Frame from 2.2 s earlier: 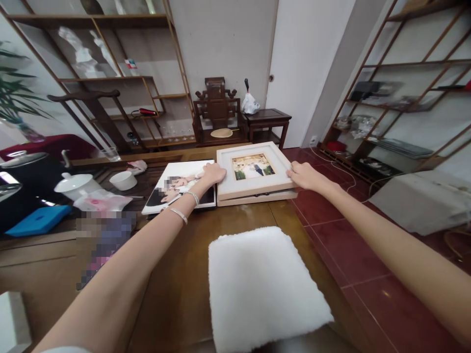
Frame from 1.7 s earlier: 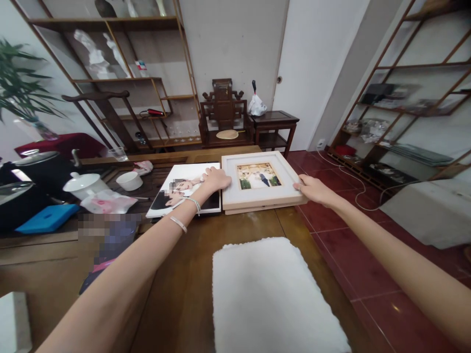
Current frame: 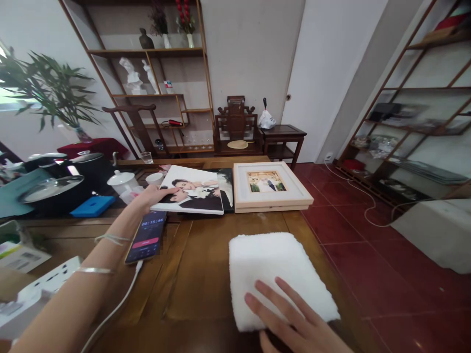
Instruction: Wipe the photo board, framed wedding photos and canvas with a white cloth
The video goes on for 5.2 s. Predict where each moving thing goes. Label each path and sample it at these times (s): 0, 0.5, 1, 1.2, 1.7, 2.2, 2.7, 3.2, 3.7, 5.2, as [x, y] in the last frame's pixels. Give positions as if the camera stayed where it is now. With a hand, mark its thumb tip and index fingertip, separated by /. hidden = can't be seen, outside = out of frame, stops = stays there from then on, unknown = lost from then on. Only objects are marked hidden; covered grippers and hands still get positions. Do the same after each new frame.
white wedding portrait photo board: [191, 189] [159, 219] [200, 283] [205, 288] [231, 298] [241, 272] [250, 268] stops
fluffy white cloth: [276, 277] [284, 262] [311, 268] [326, 263] [329, 228] [302, 262] [303, 258] [301, 244] [291, 230] [284, 234]
left hand: [181, 190]/[172, 196] [132, 223]/[131, 227] [170, 271]/[169, 249] [175, 275]/[177, 251] [212, 275]/[214, 259] [238, 246]/[229, 230] [219, 281]/[215, 248] [220, 280]/[221, 249] [220, 269]/[221, 245] [219, 272]/[219, 246]
right hand: [272, 332]/[264, 341] [265, 288]/[250, 289] [310, 259]/[308, 237] [333, 252]/[328, 233] [347, 268]/[330, 258] [308, 303]/[298, 315] [301, 293]/[285, 292] [296, 270]/[281, 268] [287, 252]/[272, 251] [278, 256]/[265, 253]

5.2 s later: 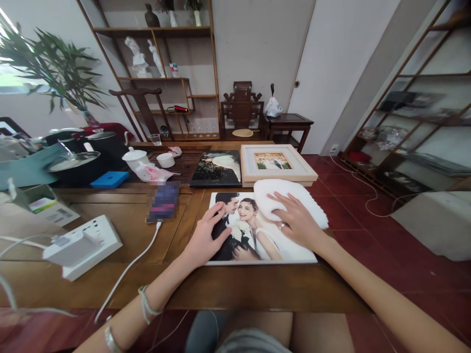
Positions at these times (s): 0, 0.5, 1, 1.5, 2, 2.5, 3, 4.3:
fluffy white cloth: [288, 204] [294, 241] [287, 205] [280, 214] [282, 254] [272, 199] [271, 227] [262, 219]
left hand: [230, 228]/[229, 209] [230, 228]/[228, 208] [230, 227]/[229, 208] [225, 223]/[228, 208] [225, 222]/[229, 207] [224, 222]/[230, 208] [225, 222]/[230, 208] [218, 213]/[225, 201]
right hand: [282, 218]/[270, 217] [296, 277]/[278, 276] [284, 224]/[270, 222] [275, 236]/[264, 233] [287, 298]/[266, 296] [263, 217]/[252, 214] [276, 254]/[255, 251] [250, 242]/[235, 238]

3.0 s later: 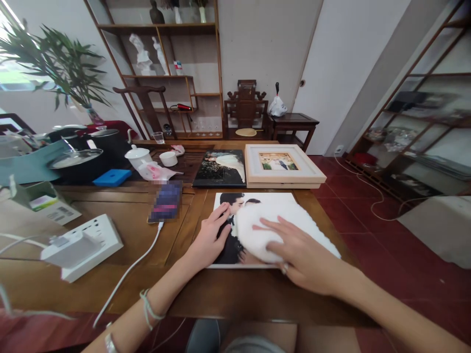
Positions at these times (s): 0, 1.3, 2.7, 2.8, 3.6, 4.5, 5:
fluffy white cloth: [278, 231] [268, 222] [260, 199] [274, 201] [285, 229] [297, 223] [295, 227]
left hand: [230, 225]/[234, 209] [223, 215]/[229, 202] [235, 229]/[239, 216] [235, 228]/[240, 215] [234, 226]/[236, 211] stops
right hand: [284, 261]/[261, 257] [256, 247]/[240, 242] [248, 204]/[246, 206] [262, 207]/[258, 206] [285, 262]/[267, 256] [296, 246]/[283, 245] [297, 259]/[283, 261]

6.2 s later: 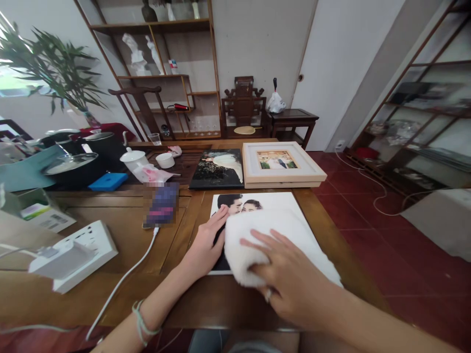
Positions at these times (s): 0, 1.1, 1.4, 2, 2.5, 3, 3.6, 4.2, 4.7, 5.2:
fluffy white cloth: [274, 248] [282, 215] [269, 204] [293, 259] [280, 206] [256, 200] [302, 220] [292, 205] [307, 245] [284, 215]
left hand: [228, 228]/[235, 211] [227, 227]/[235, 214] [225, 225]/[232, 211] [230, 229]/[236, 219] [232, 232]/[238, 221] [231, 232]/[238, 222] [231, 231]/[234, 215] stops
right hand: [264, 287]/[245, 278] [270, 235]/[256, 227] [254, 222]/[238, 215] [293, 309]/[269, 300] [262, 216]/[257, 220] [241, 211]/[236, 214] [302, 249]/[296, 253] [284, 222]/[278, 219] [311, 279]/[290, 275] [277, 235]/[269, 231]

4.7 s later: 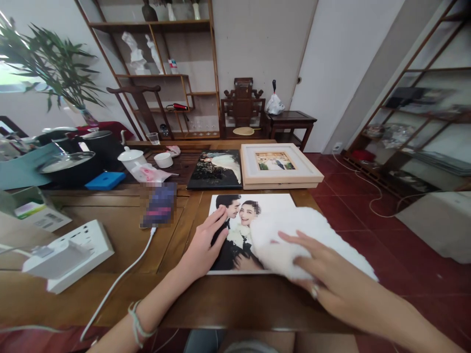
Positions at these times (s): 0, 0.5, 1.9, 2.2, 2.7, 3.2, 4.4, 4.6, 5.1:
fluffy white cloth: [303, 245] [281, 216] [265, 205] [281, 273] [259, 204] [281, 246] [285, 262] [304, 241] [245, 201]
left hand: [227, 230]/[232, 212] [228, 229]/[233, 214] [224, 228]/[233, 213] [221, 227]/[231, 213] [221, 228]/[232, 214] [221, 228]/[231, 214] [223, 229]/[232, 219] [225, 231]/[235, 223] [225, 231]/[235, 224]
right hand: [307, 279]/[286, 275] [274, 236]/[266, 231] [249, 220]/[247, 221] [278, 329]/[252, 314] [243, 215]/[241, 217] [281, 282]/[269, 285] [300, 311]/[276, 302] [302, 268]/[294, 265] [226, 205]/[228, 214]

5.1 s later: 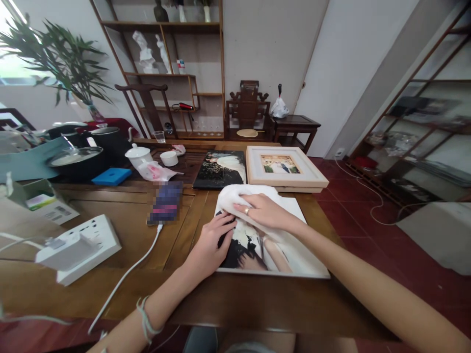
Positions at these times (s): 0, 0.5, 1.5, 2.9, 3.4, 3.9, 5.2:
fluffy white cloth: [252, 202] [291, 209] [296, 250] [282, 204] [288, 275] [275, 204] [267, 212]
right hand: [234, 205]/[235, 214] [281, 212]/[281, 220] [310, 288]/[300, 285] [273, 218]/[264, 214] [297, 327]/[275, 326] [264, 217]/[255, 214] [254, 231]/[242, 226]

